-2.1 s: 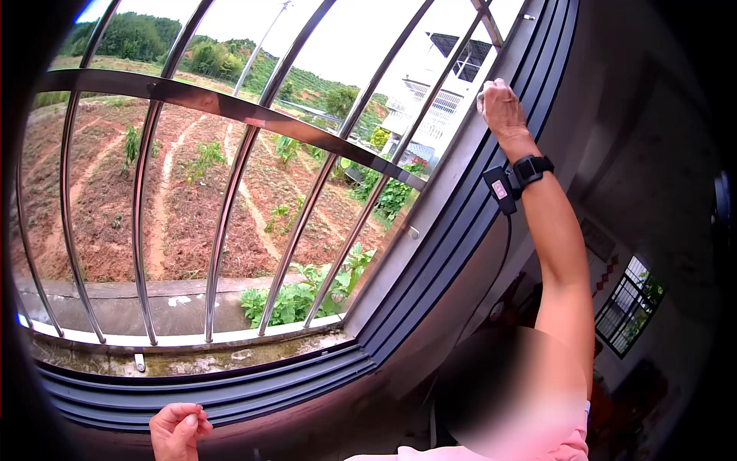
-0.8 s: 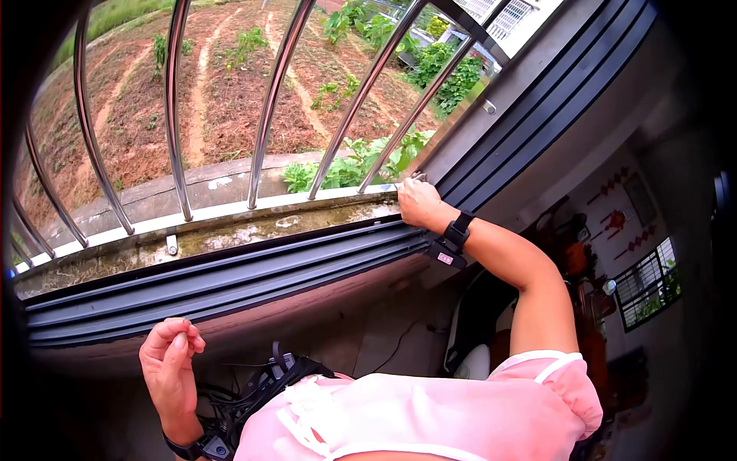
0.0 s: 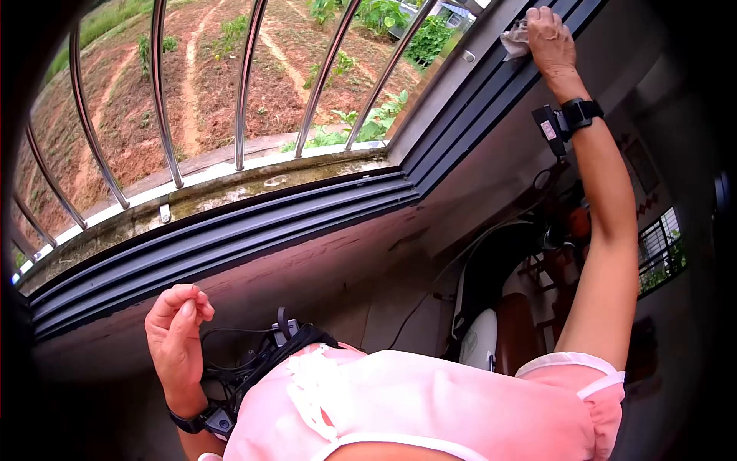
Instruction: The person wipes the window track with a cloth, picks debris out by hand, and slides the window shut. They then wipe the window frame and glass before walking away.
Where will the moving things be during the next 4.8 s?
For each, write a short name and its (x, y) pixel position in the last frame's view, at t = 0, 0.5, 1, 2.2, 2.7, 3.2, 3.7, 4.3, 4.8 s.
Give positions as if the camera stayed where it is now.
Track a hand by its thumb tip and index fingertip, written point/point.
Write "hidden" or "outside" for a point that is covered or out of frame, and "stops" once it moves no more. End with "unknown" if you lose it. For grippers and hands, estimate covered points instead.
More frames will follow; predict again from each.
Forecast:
small grey cloth: (515, 40) (457, 129) (378, 244) (248, 257) (92, 287) (55, 263) hidden hidden hidden
left hand: (189, 305)/(194, 293) (182, 316)/(186, 303) (237, 290)/(242, 276) (239, 343)/(230, 330) (131, 407)/(124, 394) (97, 405)/(92, 394) unknown
right hand: (535, 22)/(535, 19) (408, 193)/(407, 188) (400, 224)/(400, 217) (242, 234)/(236, 236) (86, 277)/(79, 289) (77, 291)/(78, 288) unknown

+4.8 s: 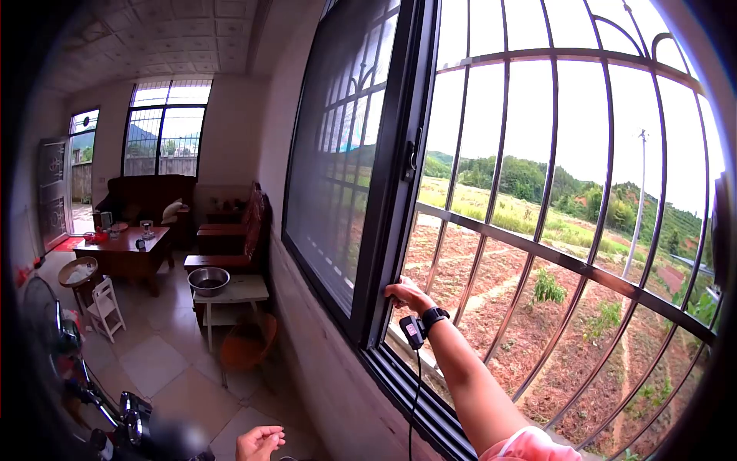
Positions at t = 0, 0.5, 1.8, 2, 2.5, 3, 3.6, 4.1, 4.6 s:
black-framed sliding glass pane: (405, 173) (409, 223) (528, 382) (553, 392) (583, 422) (576, 432) (586, 454) (586, 312) (586, 312)
left hand: (277, 436)/(280, 428) (323, 439)/(327, 433) outside/(571, 457) outside unknown
right hand: (385, 291)/(388, 290) (403, 308)/(411, 307) unknown

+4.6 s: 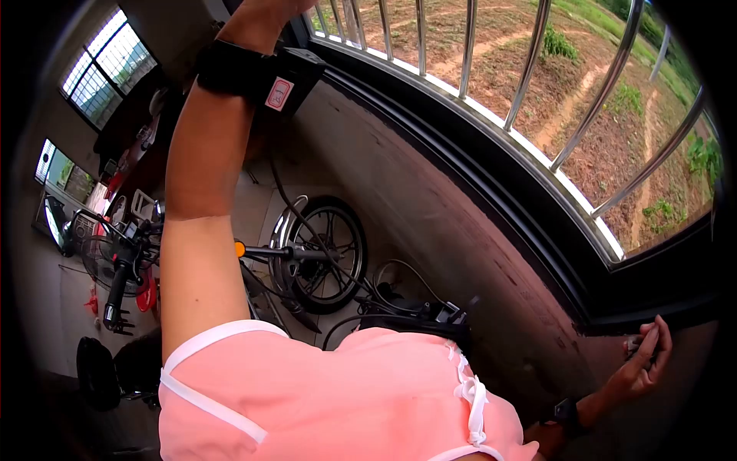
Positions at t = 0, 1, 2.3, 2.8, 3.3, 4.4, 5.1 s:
small grey cloth: hidden hidden hidden hidden hidden (292, 47) (327, 56)
black-framed sliding glass pane with latch: outside outside outside outside (305, 6) stops

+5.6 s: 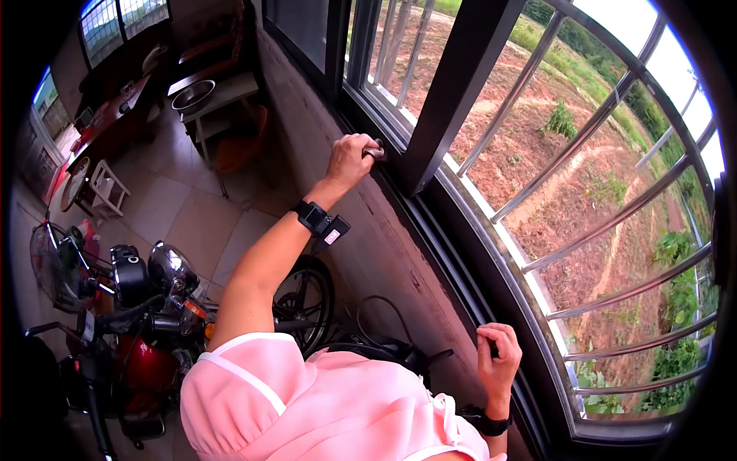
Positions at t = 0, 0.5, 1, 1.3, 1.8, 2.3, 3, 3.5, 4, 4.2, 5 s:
small grey cloth: (375, 151) (415, 150) (395, 183) (370, 135) (416, 204) (427, 218) (555, 26) hidden (504, 28) (457, 138) outside
left hand: (373, 150)/(372, 147) (409, 149)/(410, 143) (389, 172)/(392, 164) (365, 132)/(364, 129) (407, 189)/(407, 184) (420, 206)/(422, 202) (539, 1)/(546, 0) unknown
right hand: (486, 335)/(484, 332) (482, 340)/(483, 335) (484, 340)/(485, 336) (484, 339)/(485, 335) (484, 340)/(485, 336) (485, 342)/(485, 338) (502, 355)/(503, 351) (499, 356)/(500, 354) (486, 348)/(487, 345) (483, 347)/(484, 345) (483, 345)/(481, 340)

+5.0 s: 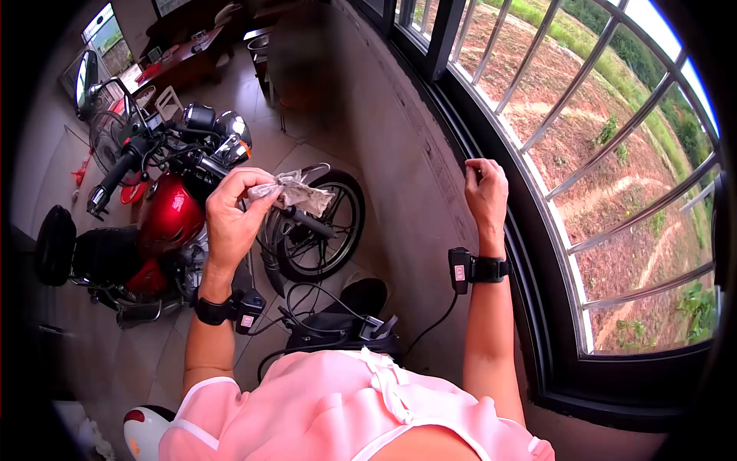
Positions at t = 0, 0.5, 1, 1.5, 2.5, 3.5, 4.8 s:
small grey cloth: (297, 192) (177, 276) (115, 341) (114, 363) (96, 380) (82, 383) (48, 325)
left hand: (274, 190)/(269, 183) (162, 284)/(156, 279) (109, 349)/(106, 347) (114, 373)/(111, 371) (98, 413)/(93, 413) (86, 422)/(89, 424) unknown
right hand: (473, 167)/(472, 165) (481, 165)/(481, 161) (489, 167)/(491, 161) (225, 271)/(222, 272) (92, 372)/(93, 374) (79, 377)/(81, 381) (48, 322)/(49, 324)

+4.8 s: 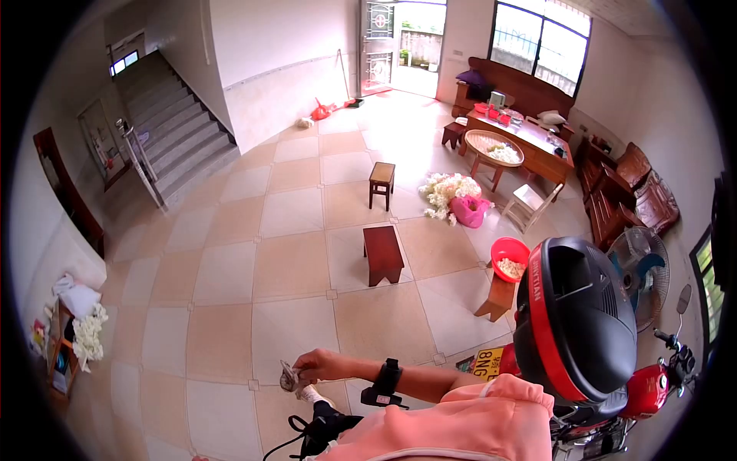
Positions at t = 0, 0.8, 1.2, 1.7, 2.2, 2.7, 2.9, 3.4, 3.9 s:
small grey cloth: (289, 377) (327, 228) (338, 181) (349, 150) (382, 155) (440, 149) (463, 146) (510, 158) (566, 159)
left hand: outside/(199, 458) (221, 179)/(225, 181) (248, 144)/(251, 144) (268, 105)/(270, 106) (344, 90)/(346, 92) (408, 86)/(410, 88) (429, 83)/(430, 85) (495, 96)/(496, 98) (546, 112)/(546, 114)
right hand: (301, 375)/(294, 375) (336, 223)/(332, 230) (342, 178)/(340, 183) (353, 149)/(350, 153) (386, 154)/(385, 157) (442, 149)/(441, 151) (463, 146)/(464, 148) (513, 158)/(514, 161) (567, 159)/(568, 161)

